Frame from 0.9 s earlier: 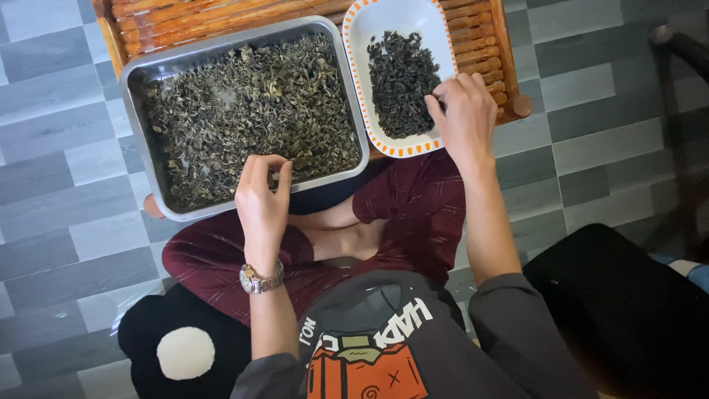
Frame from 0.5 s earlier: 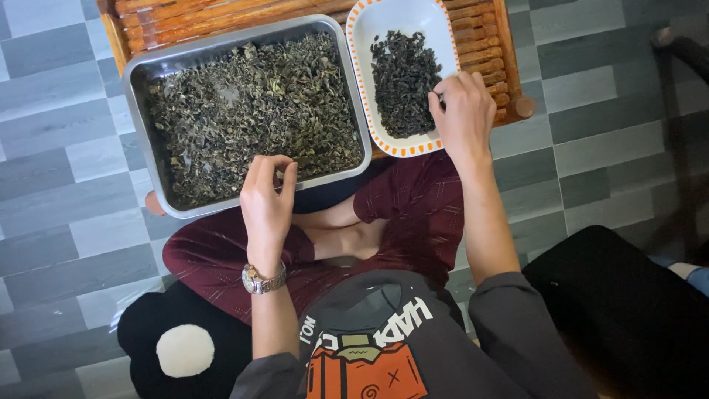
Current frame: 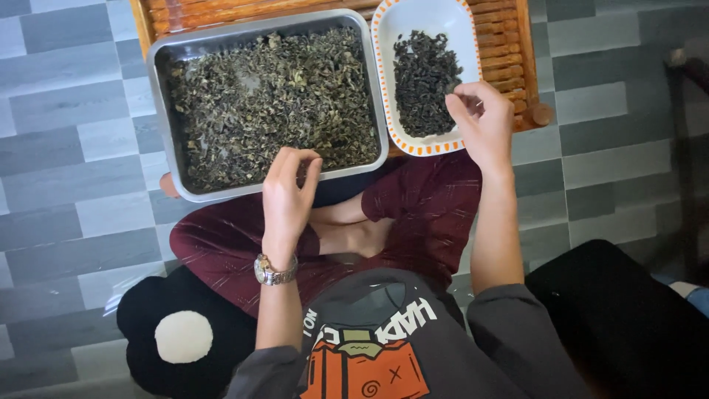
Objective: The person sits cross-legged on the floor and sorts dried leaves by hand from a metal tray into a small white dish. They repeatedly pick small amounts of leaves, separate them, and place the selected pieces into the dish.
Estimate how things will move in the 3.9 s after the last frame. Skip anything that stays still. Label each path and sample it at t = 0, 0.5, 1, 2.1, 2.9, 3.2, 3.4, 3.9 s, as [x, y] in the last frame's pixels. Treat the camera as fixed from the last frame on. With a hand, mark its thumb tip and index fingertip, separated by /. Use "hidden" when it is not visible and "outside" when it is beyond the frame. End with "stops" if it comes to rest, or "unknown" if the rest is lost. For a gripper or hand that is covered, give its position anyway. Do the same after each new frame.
handful of dried leaves: hidden hidden hidden hidden [253, 110] [267, 109] [266, 108] [271, 111]
left hand: [317, 158]/[317, 160] [354, 159]/[348, 136] [282, 151]/[284, 147] [300, 116]/[311, 79] [253, 81]/[253, 75] [241, 85]/[256, 72] [234, 89]/[256, 72] [246, 93]/[265, 73]
right hand: [447, 97]/[451, 97] [370, 145]/[373, 143] [356, 159]/[356, 159] [380, 166]/[381, 168] [357, 159]/[358, 161] [331, 141]/[332, 136] [314, 127]/[313, 116] [292, 114]/[286, 99]

